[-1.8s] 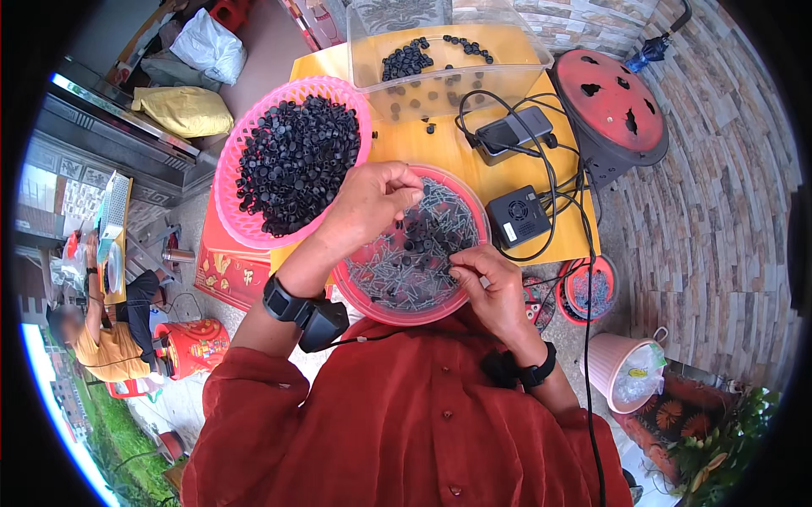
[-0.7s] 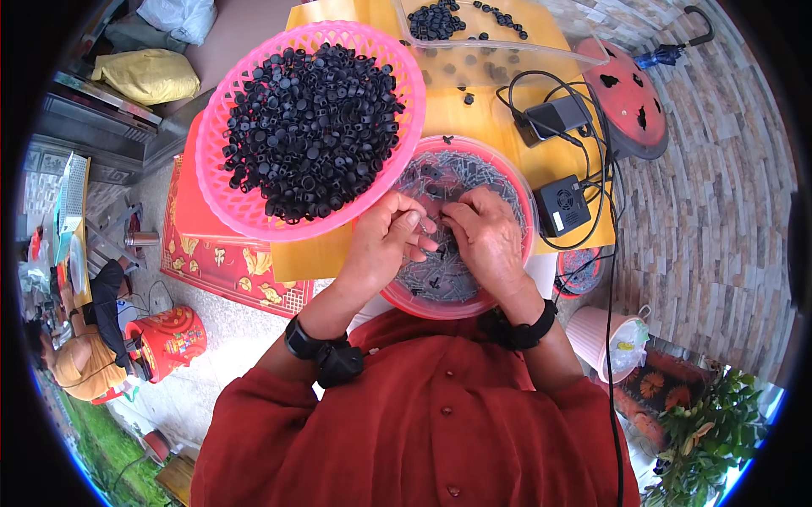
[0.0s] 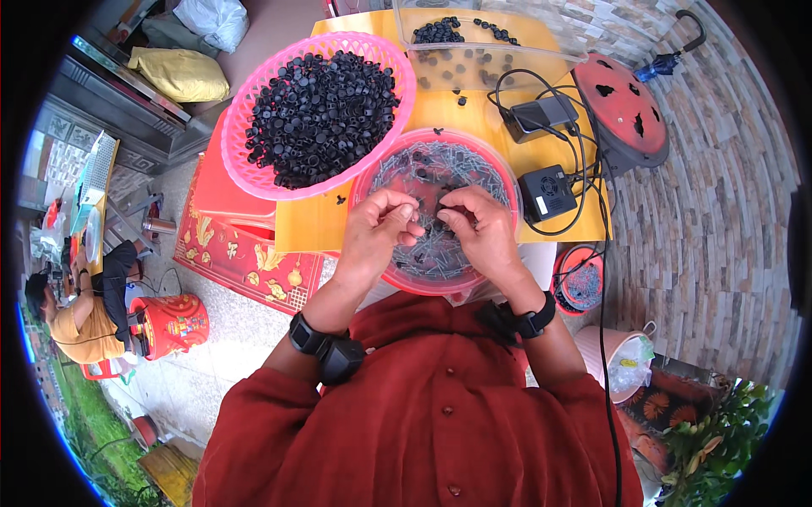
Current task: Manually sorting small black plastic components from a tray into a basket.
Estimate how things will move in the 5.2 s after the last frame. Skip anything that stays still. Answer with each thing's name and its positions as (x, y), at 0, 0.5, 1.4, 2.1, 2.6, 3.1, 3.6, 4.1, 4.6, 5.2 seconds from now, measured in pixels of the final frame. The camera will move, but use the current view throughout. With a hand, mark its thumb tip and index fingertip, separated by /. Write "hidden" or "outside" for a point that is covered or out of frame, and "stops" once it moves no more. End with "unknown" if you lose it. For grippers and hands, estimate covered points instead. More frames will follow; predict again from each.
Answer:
small black plastic piece: (440, 210) (453, 235) (446, 256) (475, 242) (487, 231) (474, 228) (480, 233) (492, 236) (473, 241) (469, 243)
small round black plastic cap: hidden hidden hidden hidden (419, 183) (456, 217) (434, 209) (436, 216) (464, 234) (465, 239)
thin metal pin: (417, 212) (441, 233) hidden hidden hidden hidden hidden hidden hidden hidden
left hand: (409, 207)/(415, 207) (434, 241)/(439, 224) (431, 254)/(442, 226) (415, 192)/(418, 173) (415, 186)/(414, 177) (446, 213)/(455, 205) (431, 216)/(435, 204) (438, 223)/(439, 206) (461, 240)/(471, 219) (460, 247)/(471, 229)
right hand: (445, 216)/(446, 205) (455, 245)/(454, 223) (453, 265)/(453, 248) (479, 249)/(483, 235) (493, 241)/(496, 226) (481, 240)/(484, 223) (482, 244)/(487, 227) (495, 246)/(498, 232) (476, 254)/(481, 239) (472, 256)/(477, 245)

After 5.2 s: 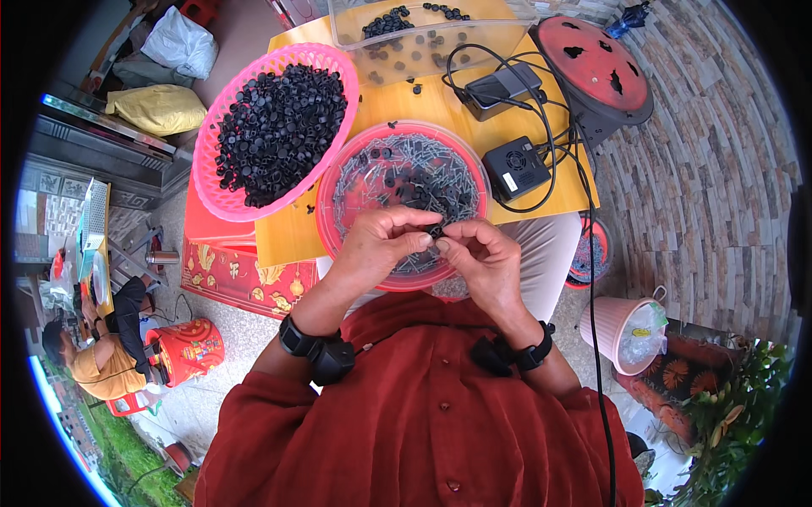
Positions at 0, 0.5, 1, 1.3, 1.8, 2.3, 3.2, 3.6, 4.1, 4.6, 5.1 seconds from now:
small black plastic piece: (438, 233) (435, 233) (431, 238) (432, 242) (428, 241) (427, 244) (420, 243) (407, 156) hidden hidden hidden
small round black plastic cap: (433, 229) (432, 232) (429, 237) (430, 241) (427, 241) (424, 244) (419, 243) (407, 156) hidden hidden hidden
left hand: (428, 238)/(438, 218) (433, 247)/(438, 220) (436, 251)/(436, 224) (434, 254)/(438, 230) (429, 254)/(433, 231) (428, 254)/(434, 235) (415, 248)/(429, 233) (400, 159)/(412, 145) outside (398, 227)/(397, 214) (394, 218)/(395, 207)
right hand: (443, 245)/(446, 234) (446, 238)/(444, 228) (444, 243)/(439, 235) (445, 247)/(442, 238) (439, 246)/(441, 239) (438, 242)/(435, 248) (411, 256)/(418, 212) (440, 240)/(439, 208) (455, 243)/(448, 221) (441, 236)/(444, 218) (442, 229)/(443, 225)

